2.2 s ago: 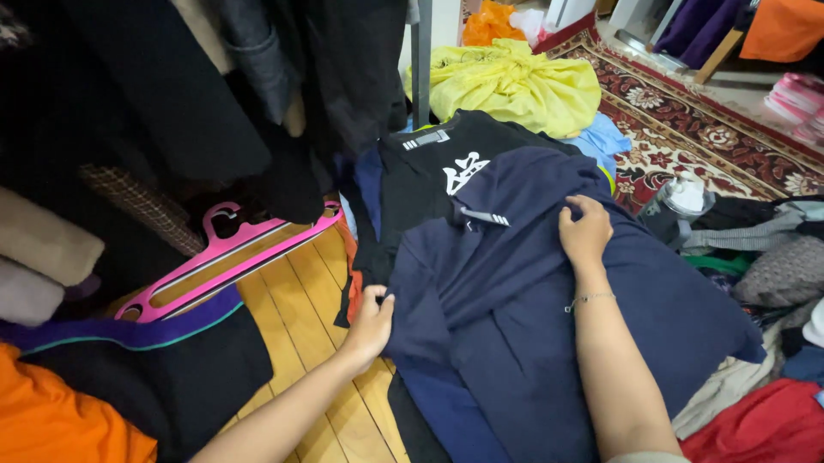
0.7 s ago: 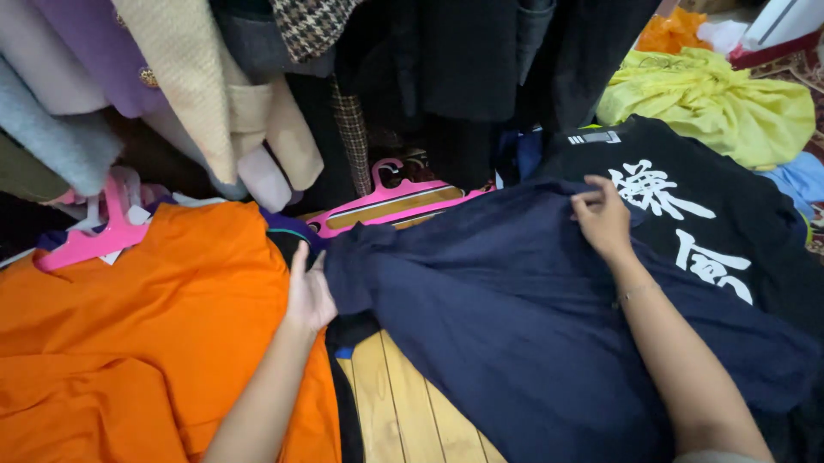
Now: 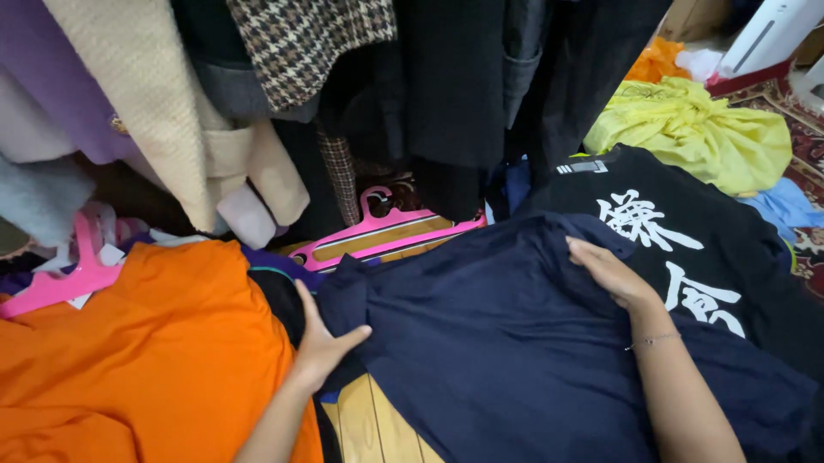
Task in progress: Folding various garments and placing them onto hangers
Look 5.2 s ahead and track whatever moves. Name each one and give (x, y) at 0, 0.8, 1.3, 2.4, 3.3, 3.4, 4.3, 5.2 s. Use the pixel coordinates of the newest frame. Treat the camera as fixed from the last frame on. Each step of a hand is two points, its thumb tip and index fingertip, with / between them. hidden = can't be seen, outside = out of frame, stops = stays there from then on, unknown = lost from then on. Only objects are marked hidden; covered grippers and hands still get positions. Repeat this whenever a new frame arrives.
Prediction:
navy blue T-shirt: (528, 334) (523, 341) (505, 324) (476, 290) (485, 372) (488, 377) (505, 414) (452, 375)
left hand: (368, 327)/(295, 283) (357, 339)/(324, 280) (269, 282)/(272, 270) (268, 259)/(265, 257) (368, 384)/(371, 385) (362, 396)/(365, 399) (415, 323)/(408, 316) (377, 272)/(369, 251)
right hand: (573, 245)/(565, 238) (574, 242)/(572, 230) (592, 231)/(592, 210) (631, 178)/(657, 168) (654, 358)/(655, 372) (643, 380)/(647, 396) (558, 294)/(564, 290) (505, 272)/(507, 253)

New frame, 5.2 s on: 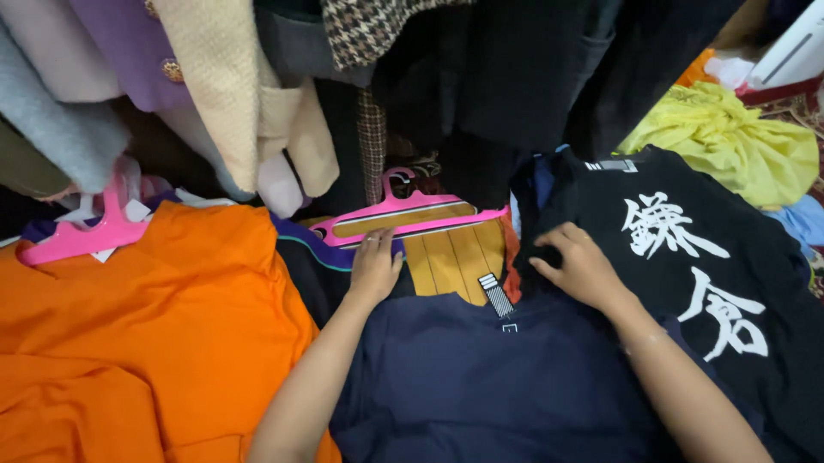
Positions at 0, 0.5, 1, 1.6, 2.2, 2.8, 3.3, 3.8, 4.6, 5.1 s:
navy blue T-shirt: (515, 386) (515, 386) (515, 386) (515, 386) (515, 386) (515, 386) (519, 399) (521, 398) (531, 398) (531, 397)
pink plastic hanger: (406, 210) (400, 210) (396, 218) (403, 230) (414, 236) (565, 267) (561, 268) (593, 262) (593, 286) (595, 285)
left hand: (399, 253)/(393, 231) (386, 251)/(366, 230) (379, 245)/(364, 231) (379, 245)/(366, 243) (350, 240)/(341, 227) (414, 259)/(422, 261) (446, 300)/(440, 296) (439, 301)/(470, 300) (426, 292)/(443, 300) (425, 291)/(445, 295)
right hand: (533, 264)/(537, 245) (472, 243)/(478, 221) (481, 248)/(486, 232) (461, 275)/(467, 235) (471, 275)/(479, 243) (657, 334)/(658, 274) (607, 330)/(621, 274) (645, 336)/(665, 270) (671, 354)/(674, 285) (674, 357)/(677, 286)

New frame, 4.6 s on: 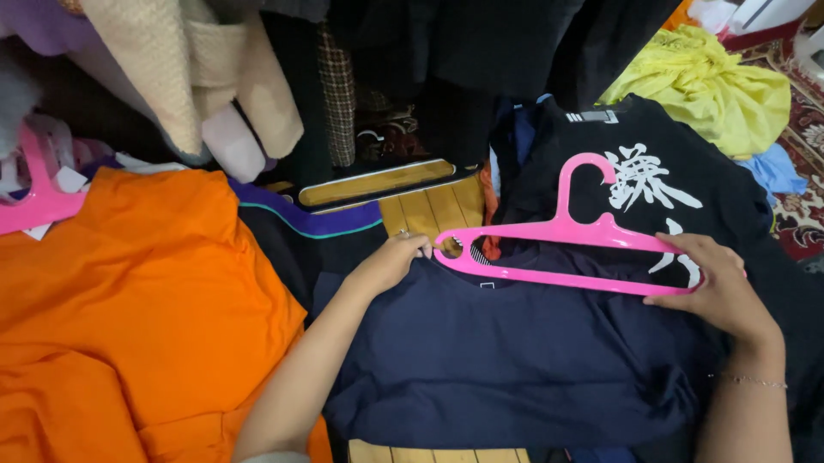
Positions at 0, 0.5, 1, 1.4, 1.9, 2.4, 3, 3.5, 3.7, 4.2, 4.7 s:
navy blue T-shirt: (515, 354) (514, 352) (513, 349) (503, 354) (497, 355) (493, 360) (486, 344) (499, 348) (501, 350) (510, 334) (517, 331)
pink plastic hanger: (577, 242) (579, 240) (560, 247) (531, 247) (488, 250) (482, 251) (451, 232) (454, 226) (457, 227) (459, 228) (469, 238)
left hand: (408, 255)/(426, 261) (407, 253)/(427, 257) (416, 249)/(434, 250) (434, 245)/(446, 247) (439, 252)/(457, 248) (442, 279)/(437, 224) (418, 302)/(414, 226) (416, 299)/(409, 219) (417, 297)/(408, 219) (415, 298)/(406, 221) (410, 302)/(415, 234)
right hand: (651, 305)/(657, 238) (653, 308)/(660, 239) (632, 306)/(636, 241) (602, 306)/(604, 238) (551, 309)/(554, 242) (539, 313)/(543, 246) (515, 279)/(521, 255) (521, 285)/(533, 288) (540, 285)/(553, 283) (592, 261)/(596, 269) (612, 253)/(614, 261)

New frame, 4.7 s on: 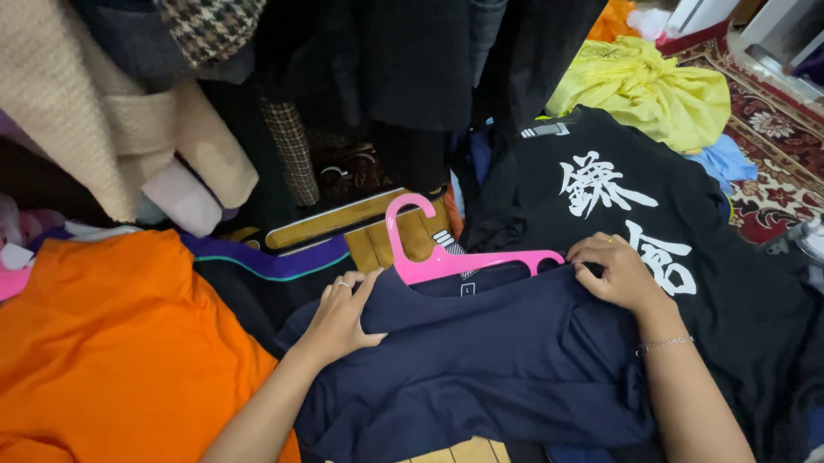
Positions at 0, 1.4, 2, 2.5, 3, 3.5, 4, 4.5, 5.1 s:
navy blue T-shirt: (483, 360) (483, 375) (470, 362) (484, 313) (466, 335) (472, 329) (372, 332) (168, 397) (158, 394)
pink plastic hanger: (431, 268) (449, 277) (453, 264) (416, 224) (429, 253) (382, 279) (220, 308) outside outside
left hand: (380, 339)/(378, 270) (404, 348)/(396, 273) (400, 332)/(384, 267) (386, 302)/(354, 255) (399, 327)/(369, 279) (375, 398)/(325, 367) outside/(132, 445) outside outside
right hand: (571, 267)/(575, 274) (522, 328)/(519, 263) (541, 313)/(541, 241) (612, 290)/(600, 265) (571, 309)/(565, 285) (566, 269)/(554, 238) (465, 248)/(449, 243) (279, 296)/(280, 279) (130, 318)/(99, 271)

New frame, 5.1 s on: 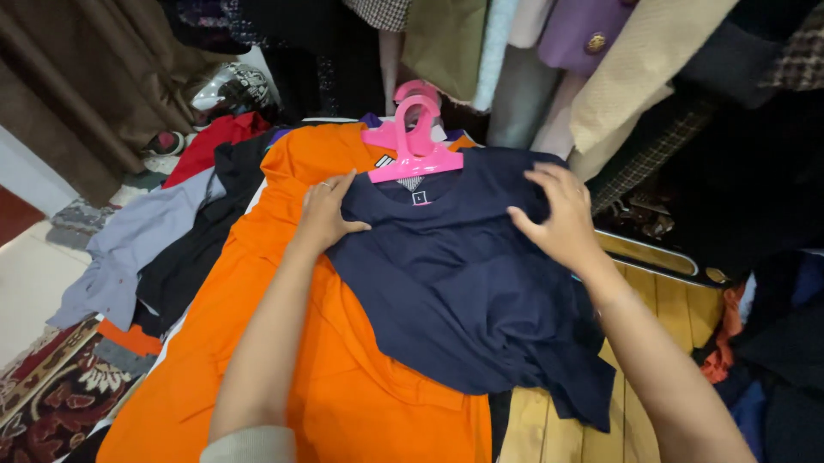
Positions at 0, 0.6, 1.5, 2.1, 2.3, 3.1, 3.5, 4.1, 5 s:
navy blue T-shirt: (470, 270) (453, 273) (405, 243) (384, 232) (372, 227) (381, 243) (382, 247) (381, 228) (361, 265)
pink plastic hanger: (416, 162) (415, 169) (398, 136) (404, 121) (394, 115) (390, 136) stops
left hand: (363, 228)/(354, 172) (345, 258)/(326, 267) (281, 243)/(275, 222) (264, 246)/(216, 222) (212, 233)/(172, 213) (264, 260)/(256, 281) (272, 275)/(273, 289) (401, 312)/(368, 257) (172, 314)/(144, 316)
right hand: (510, 213)/(526, 174) (492, 216)/(503, 157) (443, 191)/(465, 145) (441, 187)/(464, 142) (440, 183)/(459, 133) (446, 274)/(455, 274) (434, 345)/(434, 328) (399, 290)/(412, 283) (415, 383)/(404, 380)

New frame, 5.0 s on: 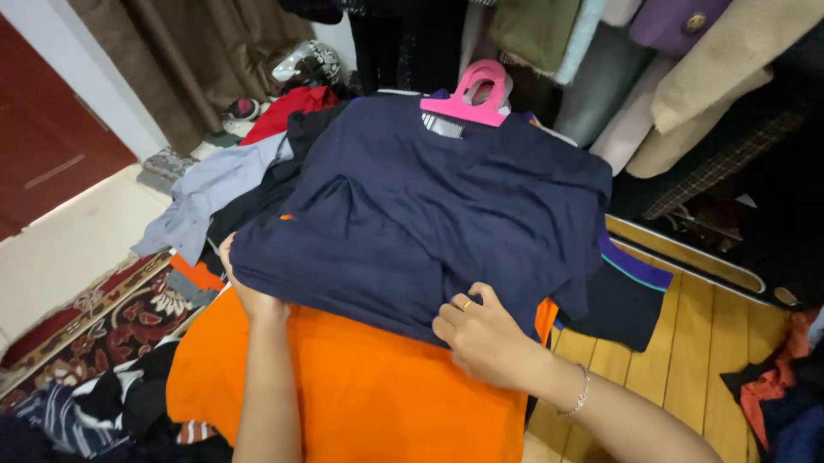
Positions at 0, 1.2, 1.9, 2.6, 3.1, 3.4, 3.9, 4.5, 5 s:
navy blue T-shirt: (425, 225) (378, 301) (373, 329) (399, 287) (417, 268) (401, 259) (394, 246) (404, 242) (401, 238)
pink plastic hanger: (465, 109) (465, 109) (465, 109) (465, 109) (465, 109) (465, 109) (459, 121) (459, 125) (466, 110)
left hand: (255, 244)/(233, 242) (123, 361)/(132, 360) (66, 399)/(65, 376) (511, 397)/(473, 364) (532, 376)/(514, 382) (492, 216)/(482, 184) (485, 219)/(478, 191) (486, 219)/(472, 182) (500, 212)/(490, 179)
right hand: (462, 341)/(453, 336) outside outside (542, 270)/(551, 267) (599, 312)/(589, 301) (555, 235)/(565, 228) (507, 193)/(511, 155) (502, 209)/(506, 160) (509, 176)/(521, 145)

